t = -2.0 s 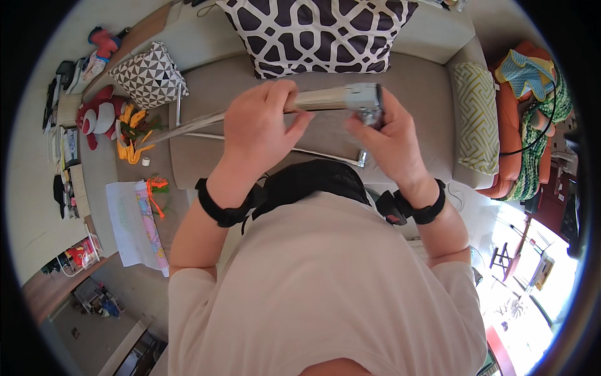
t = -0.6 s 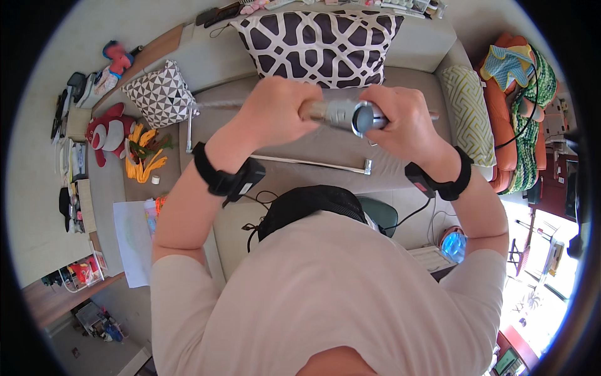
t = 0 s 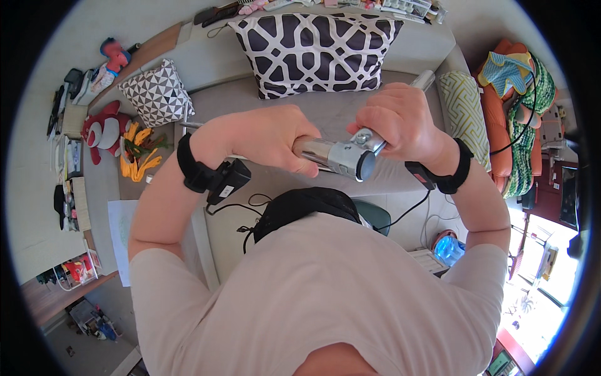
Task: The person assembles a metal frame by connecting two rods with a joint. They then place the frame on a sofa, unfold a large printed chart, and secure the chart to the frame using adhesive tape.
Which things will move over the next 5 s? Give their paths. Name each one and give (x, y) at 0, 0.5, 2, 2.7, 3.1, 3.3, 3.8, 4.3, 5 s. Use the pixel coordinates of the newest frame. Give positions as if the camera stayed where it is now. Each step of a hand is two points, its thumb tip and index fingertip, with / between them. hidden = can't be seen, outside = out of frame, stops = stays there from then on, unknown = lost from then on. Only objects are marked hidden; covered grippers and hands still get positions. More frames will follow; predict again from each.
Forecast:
long chrome rod: (235, 133) (224, 93) (268, 75) (170, 146) (175, 196) (165, 219) (140, 287) (157, 317) (156, 270)
short metal bar with clamp joint: (393, 118) (375, 108) (467, 49) (355, 128) (354, 166) (351, 163) (335, 157) stops
left hand: (311, 173)/(291, 152) (299, 97)/(293, 81) (328, 69)/(309, 68) (82, 123)/(91, 152) (141, 209)/(137, 230) (128, 247)/(136, 267) (116, 356)/(131, 353) outside (160, 359)/(160, 351)
right hand: (360, 130)/(366, 122) (347, 112)/(352, 96) (433, 50)/(439, 18) (350, 130)/(348, 122) (343, 163)/(338, 158) (345, 161)/(340, 153) (351, 162)/(349, 159) (241, 195)/(234, 190) (171, 199)/(165, 199)

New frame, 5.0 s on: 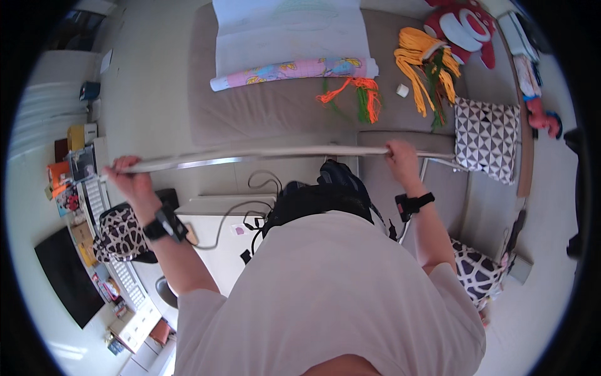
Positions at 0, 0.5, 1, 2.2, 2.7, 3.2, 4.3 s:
long chrome rod: (286, 151) (312, 92) (298, 108) (314, 68) (310, 47) (294, 18) (315, 40)
large printed cross-stitch chart: (291, 42) (291, 42) (291, 42) (299, 48) (294, 32) (283, 21) (299, 27)
orange and green thread bundle: (359, 96) (359, 96) (359, 96) (353, 109) (365, 97) (371, 104) (437, 173)
left hand: (102, 166)/(117, 163) (218, 138)/(213, 121) (261, 120)/(266, 104) (288, 82)/(286, 69) (290, 61)/(283, 48) (277, 44)/(266, 37) (282, 58)/(274, 47)
right hand: (386, 155)/(387, 146) (377, 89)/(377, 84) (334, 106)/(336, 103) (347, 92)/(365, 94) (371, 98)/(371, 93) (401, 125)/(406, 111) (489, 171)/(496, 176)

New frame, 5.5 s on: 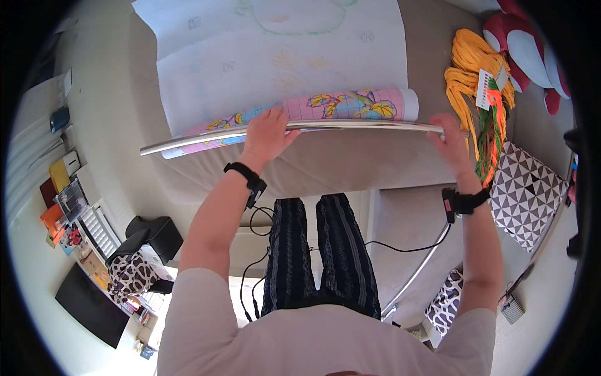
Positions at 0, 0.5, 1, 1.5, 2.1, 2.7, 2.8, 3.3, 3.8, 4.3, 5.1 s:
long chrome rod: (305, 124) (293, 75) (296, 89) (290, 88) (290, 88) (301, 92) (303, 95) (300, 96) (283, 143) (283, 146) (381, 59)
large printed cross-stitch chart: (282, 61) (282, 61) (283, 86) (287, 116) (283, 112) (285, 86) (285, 86) (285, 86) (282, 119) (285, 143) (280, 128)
left hand: (295, 131)/(282, 118) (252, 92)/(242, 87) (260, 104)/(261, 91) (259, 180)/(260, 159) (256, 150)/(250, 133) (250, 109)/(250, 89) (257, 117)/(259, 93) (261, 123)/(262, 95) (284, 188)/(287, 166) (286, 209)/(288, 181) (259, 122)/(255, 103)
right hand: (430, 136)/(431, 120) (393, 95)/(388, 71) (384, 114)/(387, 107) (384, 175)/(388, 159) (379, 135)/(378, 119) (351, 96)/(351, 84) (350, 94)/(349, 83) (348, 92)/(347, 84) (316, 149)/(314, 138) (323, 155)/(323, 145) (413, 64)/(413, 52)

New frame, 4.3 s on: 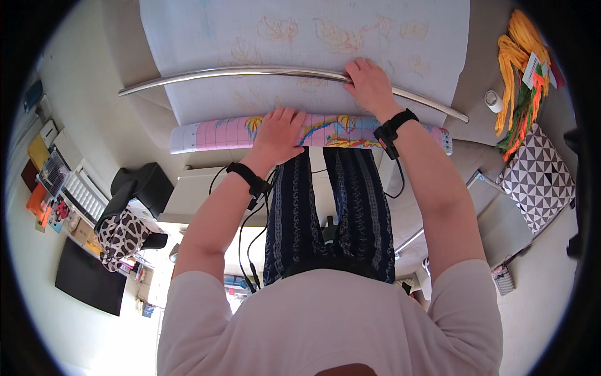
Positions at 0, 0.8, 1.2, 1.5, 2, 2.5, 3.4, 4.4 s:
long chrome rod: (299, 71) (477, 0) hidden (493, 23) (391, 18) (465, 58) (480, 78) (452, 83)
large printed cross-stitch chart: (305, 66) (313, 42) outside (345, 8) outside outside outside (306, 41)
left hand: (300, 146)/(304, 113) (281, 34)/(278, 9) unknown
right hand: (348, 85)/(350, 74) (511, 24)/(515, 14) unknown

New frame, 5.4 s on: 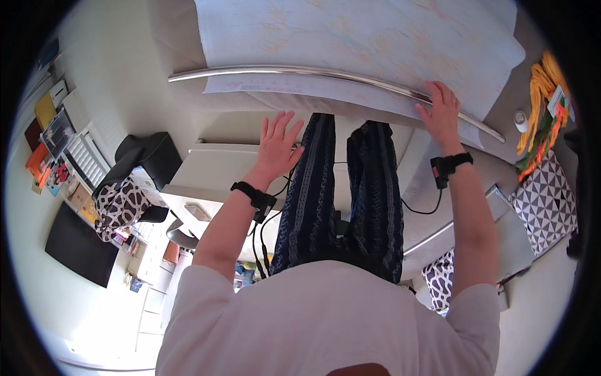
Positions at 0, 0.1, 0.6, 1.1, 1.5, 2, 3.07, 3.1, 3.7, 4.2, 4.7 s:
long chrome rod: (343, 75) (391, 75) stops
white tape roll: (521, 121) (521, 121) (521, 121) (521, 121) (521, 121) (515, 109) (296, 101) (299, 101) (323, 111) (334, 115) (333, 114)
left hand: (299, 148)/(301, 124) (293, 162)/(295, 145) (277, 226)/(279, 222) (280, 239)/(281, 234) (167, 112)/(168, 107) (238, 40)/(241, 21) (283, 109)/(292, 63) (287, 110)/(296, 64) (319, 123)/(326, 80) (332, 129)/(339, 85) (331, 128)/(338, 82)
right hand: (421, 106)/(425, 89) (420, 129)/(424, 112) (397, 268)/(397, 263) (426, 230)/(427, 227) (519, 112)/(529, 111) (520, 115)/(523, 100) (341, 247)/(341, 242) (343, 251)/(344, 247) (368, 258)/(366, 258) (362, 252)/(357, 256) (331, 234)/(324, 242)

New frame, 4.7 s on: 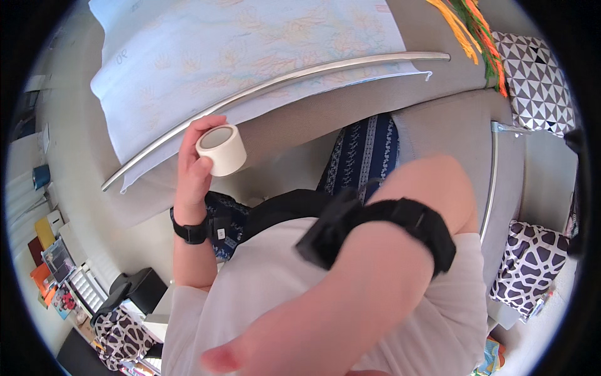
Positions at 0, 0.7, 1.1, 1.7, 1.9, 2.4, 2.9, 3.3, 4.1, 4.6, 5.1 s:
long chrome rod: (263, 86) (241, 94) (238, 60) (225, 65) stops
large printed cross-stitch chart: (244, 52) (244, 52) (222, 90) (232, 83) (231, 85) (237, 84) (194, 98) stops
white tape roll: (222, 150) (210, 167) (228, 193) (190, 144) (192, 148) (224, 128) (245, 99) (250, 94) (245, 89) (245, 88) (248, 85)
left hand: (207, 157)/(218, 118) (213, 173)/(209, 147) (225, 201)/(226, 169) (189, 146)/(197, 126) (190, 149)/(198, 127) (220, 130)/(219, 108) (227, 107)/(235, 93) (246, 106)/(245, 90) (250, 102)/(238, 95) (262, 92)/(242, 89) (268, 87)/(250, 84)
right hand: (237, 304)/(216, 319) (328, 70)/(318, 61) (353, 37)/(344, 27) (341, 58)/(334, 40) (329, 66)/(324, 45) (326, 64)/(328, 48) (255, 114)/(254, 77) (249, 112)/(248, 69) (255, 107)/(261, 79) (268, 93)/(267, 82) (271, 101)/(273, 99)

